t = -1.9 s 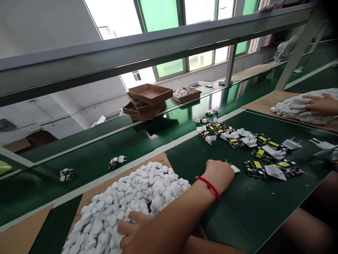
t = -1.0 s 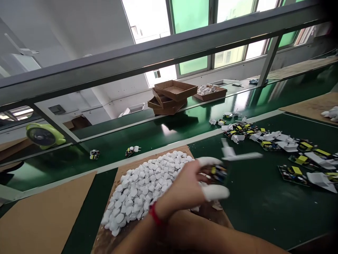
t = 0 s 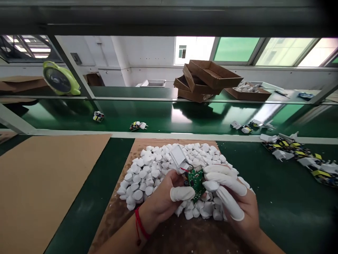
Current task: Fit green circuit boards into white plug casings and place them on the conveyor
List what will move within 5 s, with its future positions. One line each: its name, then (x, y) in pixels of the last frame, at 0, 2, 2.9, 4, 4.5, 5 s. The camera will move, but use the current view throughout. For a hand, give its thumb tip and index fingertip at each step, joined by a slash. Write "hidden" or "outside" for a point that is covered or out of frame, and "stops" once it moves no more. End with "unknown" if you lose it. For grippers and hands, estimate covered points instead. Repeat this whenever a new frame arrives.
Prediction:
green circuit board with white plug: (195, 181) (209, 209) (201, 202) (207, 207) (202, 199) (205, 203)
soft white pad: (211, 186) (218, 206) (207, 198) (216, 207) (209, 197) (213, 203)
left hand: (197, 193)/(192, 170) (226, 246)/(224, 193) unknown
right hand: (216, 189)/(208, 182) (217, 199)/(198, 182) (211, 193)/(190, 170) (216, 211)/(191, 172) (218, 205)/(188, 169) (214, 219)/(188, 172)

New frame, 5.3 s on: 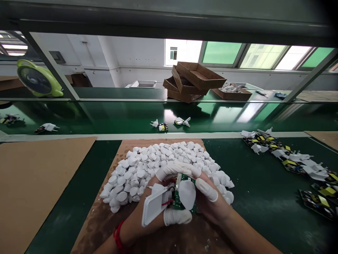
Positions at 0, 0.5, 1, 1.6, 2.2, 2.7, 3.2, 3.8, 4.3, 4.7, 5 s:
green circuit board with white plug: (183, 194) (183, 192) (185, 203) (148, 155) (150, 158) (152, 159) (153, 159) (155, 161) (167, 193) (177, 210) (174, 204)
soft white pad: (186, 194) (186, 192) (191, 205) (150, 154) (152, 156) (153, 157) (154, 158) (156, 160) hidden hidden hidden
soft white pad: hidden hidden hidden hidden hidden hidden hidden hidden hidden (195, 172) (194, 199)
left hand: (193, 216)/(188, 170) (194, 220)/(186, 165) (197, 232)/(204, 195) (151, 159)/(149, 140) (146, 152)/(155, 147) (148, 151)/(157, 150) (151, 154)/(156, 152) (156, 156)/(161, 152) (171, 234)/(185, 179) outside/(191, 180) (175, 250)/(175, 155)
right hand: (195, 184)/(175, 168) (189, 184)/(177, 172) (194, 196)/(178, 182) (182, 183)/(172, 172) (171, 220)/(179, 228) (171, 219)/(172, 221) (171, 213)/(171, 216) (170, 213)/(170, 215) (178, 183)/(176, 184) (199, 174)/(195, 166) (201, 207)/(191, 194)

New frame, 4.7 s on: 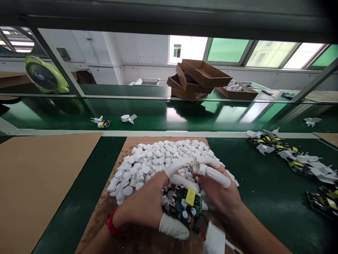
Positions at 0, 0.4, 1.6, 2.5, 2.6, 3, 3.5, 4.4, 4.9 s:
soft white pad: (201, 169) (201, 195) hidden (207, 224) (207, 224) (206, 222) (201, 207) (194, 188) (192, 192)
left hand: outside/(197, 177) (182, 242)/(180, 152) (193, 244)/(201, 182) outside/(202, 171) outside/(197, 168) outside/(200, 166) outside/(197, 162) (197, 226)/(192, 159) (186, 231)/(179, 160)
right hand: (205, 171)/(201, 163) (208, 203)/(198, 190) (200, 207)/(186, 191) (219, 252)/(191, 234) outside/(190, 246) (213, 233)/(191, 246) (207, 228)/(189, 244) (193, 180)/(189, 178) (197, 181)/(183, 186)

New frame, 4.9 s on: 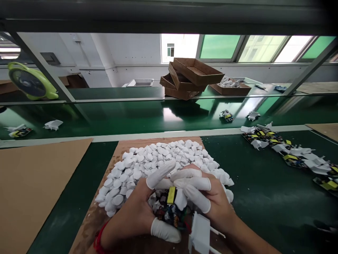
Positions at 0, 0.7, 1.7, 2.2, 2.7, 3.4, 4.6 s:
green circuit board with white plug: hidden (174, 190) (146, 142) stops
green circuit board with white plug: hidden hidden hidden hidden hidden (237, 156) (167, 174)
left hand: (175, 243)/(170, 163) (175, 202)/(175, 159) (162, 179)/(163, 187) (162, 176)/(163, 183) (158, 178)/(161, 186) (163, 181)/(166, 188) (162, 166)/(173, 168)
right hand: (185, 187)/(170, 194) (179, 187)/(176, 178) (183, 116)/(181, 110) unknown

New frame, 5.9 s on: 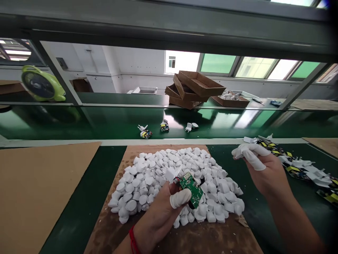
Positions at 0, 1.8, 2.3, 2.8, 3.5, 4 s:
green circuit board with white plug: (190, 189) (203, 207) (205, 209) (201, 202) (200, 205) (202, 206)
soft white pad: (237, 152) (208, 208) (211, 209) (206, 203) stops
left hand: (193, 192)/(188, 186) (211, 234)/(198, 175) (209, 243)/(201, 189) (214, 227)/(204, 177) (209, 227)/(196, 179) (214, 231)/(204, 177)
right hand: (240, 151)/(237, 154) (213, 202)/(186, 180) (211, 212)/(185, 185) (206, 198)/(184, 181) (210, 200)/(184, 179) (211, 189)/(184, 179)

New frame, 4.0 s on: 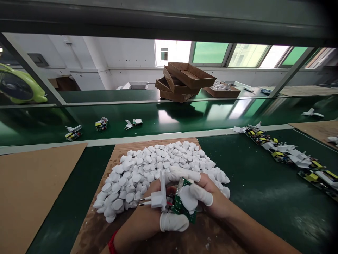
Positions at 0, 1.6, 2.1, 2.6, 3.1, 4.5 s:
green circuit board with white plug: (183, 200) (178, 196) (180, 197) (184, 202) (182, 201) (159, 183)
soft white pad: (188, 198) (184, 194) (185, 194) (190, 198) (188, 199) (164, 180)
left hand: (191, 225)/(188, 171) (191, 215)/(185, 197) (192, 216)/(185, 184) unknown
right hand: (191, 183)/(167, 175) (186, 207)/(169, 164) (186, 205)/(167, 172) (186, 209)/(165, 177) (185, 208)/(163, 178) (195, 186)/(196, 187)

